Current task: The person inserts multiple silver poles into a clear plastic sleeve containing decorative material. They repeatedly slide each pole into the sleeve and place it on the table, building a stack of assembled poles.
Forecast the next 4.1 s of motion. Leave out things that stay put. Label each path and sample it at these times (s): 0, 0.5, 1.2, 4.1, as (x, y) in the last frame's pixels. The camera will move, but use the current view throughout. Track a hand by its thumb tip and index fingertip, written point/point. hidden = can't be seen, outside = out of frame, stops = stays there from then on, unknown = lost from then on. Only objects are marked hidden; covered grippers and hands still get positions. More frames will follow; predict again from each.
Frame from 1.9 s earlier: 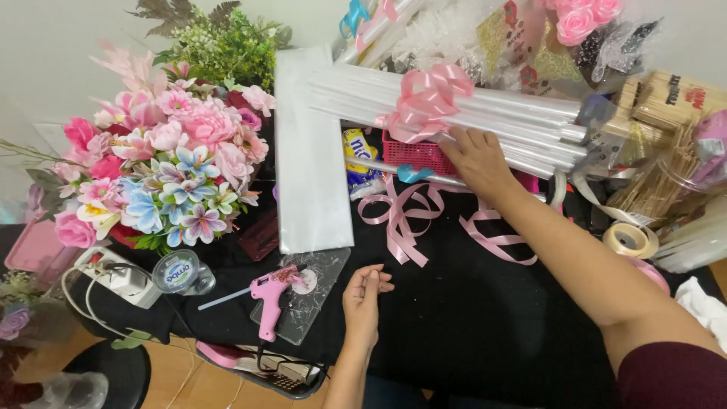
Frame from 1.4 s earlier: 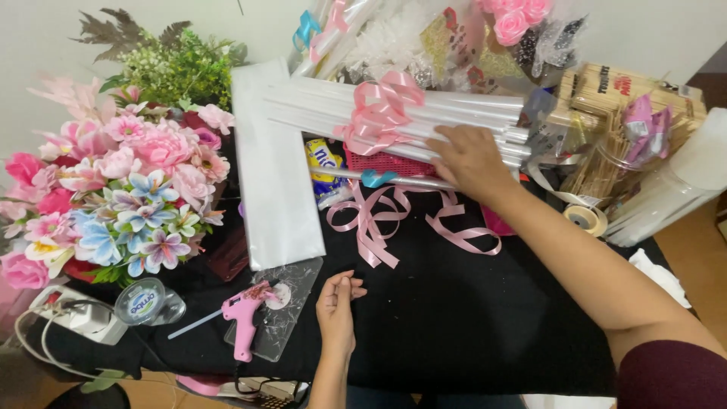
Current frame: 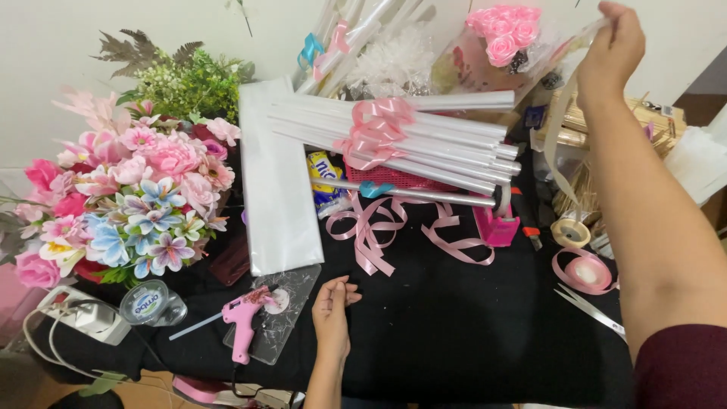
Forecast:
clear plastic sleeve with gold print: (523, 74) (532, 88) (547, 111) (485, 178)
cream ribbon strip: (552, 136) (564, 149) (581, 167) (526, 229)
left hand: (339, 283)/(348, 278) (338, 283)/(347, 277) (342, 286)/(349, 279) (348, 180)/(364, 171)

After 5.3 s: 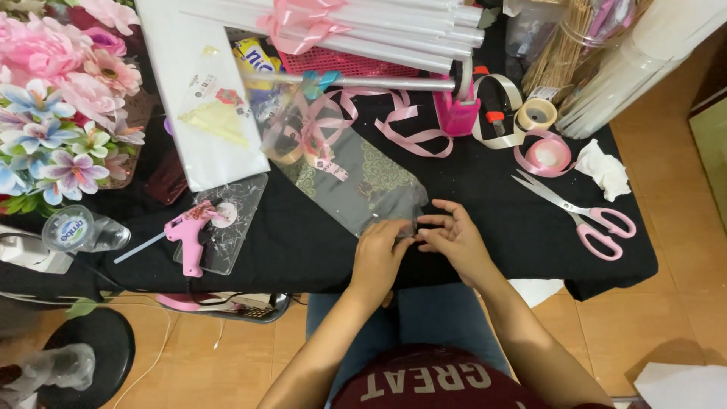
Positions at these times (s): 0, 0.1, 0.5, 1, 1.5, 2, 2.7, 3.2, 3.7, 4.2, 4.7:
clear plastic sleeve with gold print: (312, 153) (312, 154) (323, 156) (328, 157) (341, 158) (334, 158) stops
left hand: (411, 239)/(411, 225) (403, 239)/(408, 230) (386, 246)/(389, 252) (383, 243)/(380, 236) (380, 249)/(377, 239) (377, 250)/(380, 230) (377, 248)/(375, 231) (381, 253)/(379, 234) (378, 253)/(379, 234) (370, 250)/(377, 228) (372, 247)/(378, 226)
right hand: (424, 234)/(434, 203) (426, 227)/(434, 200) (418, 226)/(414, 228) (406, 237)/(400, 236) (401, 251)/(392, 248) (392, 269)/(386, 245) (388, 251)/(386, 249) (388, 248)/(390, 246) (389, 245)/(391, 236) (389, 246)/(389, 235) (401, 238)/(398, 231)

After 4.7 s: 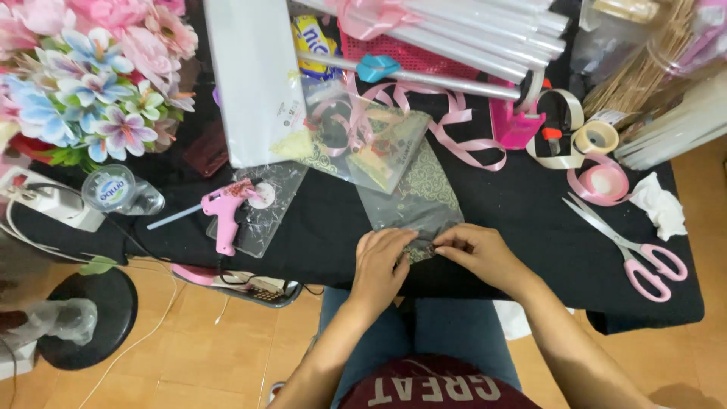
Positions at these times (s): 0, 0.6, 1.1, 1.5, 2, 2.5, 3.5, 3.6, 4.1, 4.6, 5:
clear plastic sleeve with gold print: (381, 153) (376, 155) (373, 154) (382, 157) (397, 168) (426, 174) (457, 208) (452, 206) (445, 218) (435, 215) (398, 194)
silver pole with pink ribbon: hidden hidden outside (500, 85) (605, 279) (578, 276) (496, 267) (495, 269) (459, 262) (419, 227) (385, 217)
left hand: (407, 253)/(417, 232) (411, 256)/(424, 237) (407, 254)/(421, 234) (412, 244)/(417, 219) (460, 233)/(458, 201) (493, 251)/(508, 232) (574, 347)/(601, 331) (565, 337)/(591, 321) (561, 358)/(594, 342) (563, 364)/(591, 349) (516, 333)/(529, 313)
right hand: (440, 248)/(437, 240) (472, 16)/outside (508, 2)/outside (586, 217)/(575, 178) outside/(680, 330) unknown

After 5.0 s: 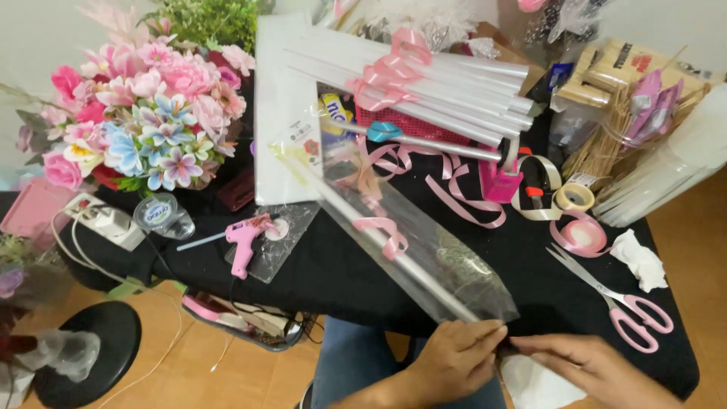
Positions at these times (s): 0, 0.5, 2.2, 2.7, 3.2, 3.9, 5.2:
clear plastic sleeve with gold print: (392, 222) (379, 209) (382, 230) (381, 227) (381, 226) (377, 231) (367, 213)
silver pole with pink ribbon: (381, 241) (377, 230) (355, 229) stops
silver pole with pink ribbon: hidden hidden hidden (579, 389) (458, 296) (408, 261) (374, 227)
left hand: (495, 354)/(505, 331) (471, 330)/(478, 316) (458, 284)/(457, 256) (482, 329)/(472, 288) (473, 319)/(491, 298) (485, 324)/(503, 302) (457, 314)/(462, 299)
right hand: (535, 356)/(514, 337) (460, 121)/(455, 99) unknown

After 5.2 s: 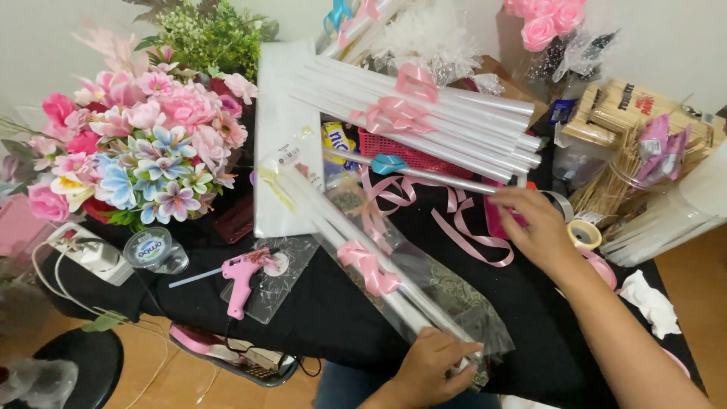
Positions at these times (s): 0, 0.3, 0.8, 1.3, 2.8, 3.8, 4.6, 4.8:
silver pole with pink ribbon: hidden hidden (435, 149) (422, 127) (510, 297) (496, 321) (612, 393) outside
left hand: (475, 364)/(481, 347) (475, 360)/(478, 347) (476, 362)/(483, 348) (476, 361)/(483, 348) (504, 360)/(440, 285) (503, 354)/(497, 315) (500, 370)/(481, 331) (481, 348)/(476, 350)
right hand: (502, 211)/(491, 201) (475, 159)/(452, 143) (506, 199)/(497, 180) (500, 175)/(492, 154) (527, 388)/(515, 353) (538, 356)/(516, 328) outside outside

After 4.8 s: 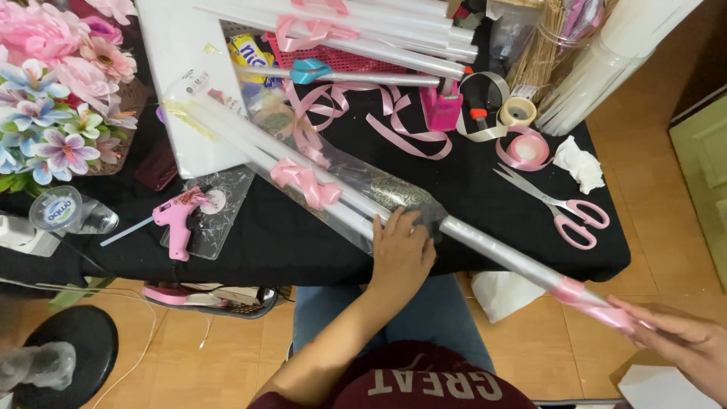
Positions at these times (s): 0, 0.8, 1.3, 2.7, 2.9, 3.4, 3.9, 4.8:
clear plastic sleeve with gold print: (309, 170) (329, 177) (320, 176) (313, 178) (317, 178) (322, 178) (313, 173) (319, 167)
silver pole with pink ribbon: (320, 182) (320, 182) (320, 182) (325, 193) (333, 196) (460, 234) (471, 228) (531, 244)
silver pole with pink ribbon: (568, 290) (483, 241) (443, 223) (331, 166) stops
left hand: (428, 241)/(424, 244) (467, 243)/(462, 244) (454, 242)/(456, 243) (394, 237)/(392, 225) (395, 240)/(388, 223) (386, 235)/(386, 218) (369, 226)/(370, 212) (518, 245)/(520, 234)
right hand: (631, 330)/(612, 297) (471, 246)/(476, 234) (543, 293)/(539, 264) (425, 252)/(425, 220) (439, 245)/(434, 228) (589, 300)/(582, 285) (561, 290)/(551, 275) (533, 287)/(531, 262)

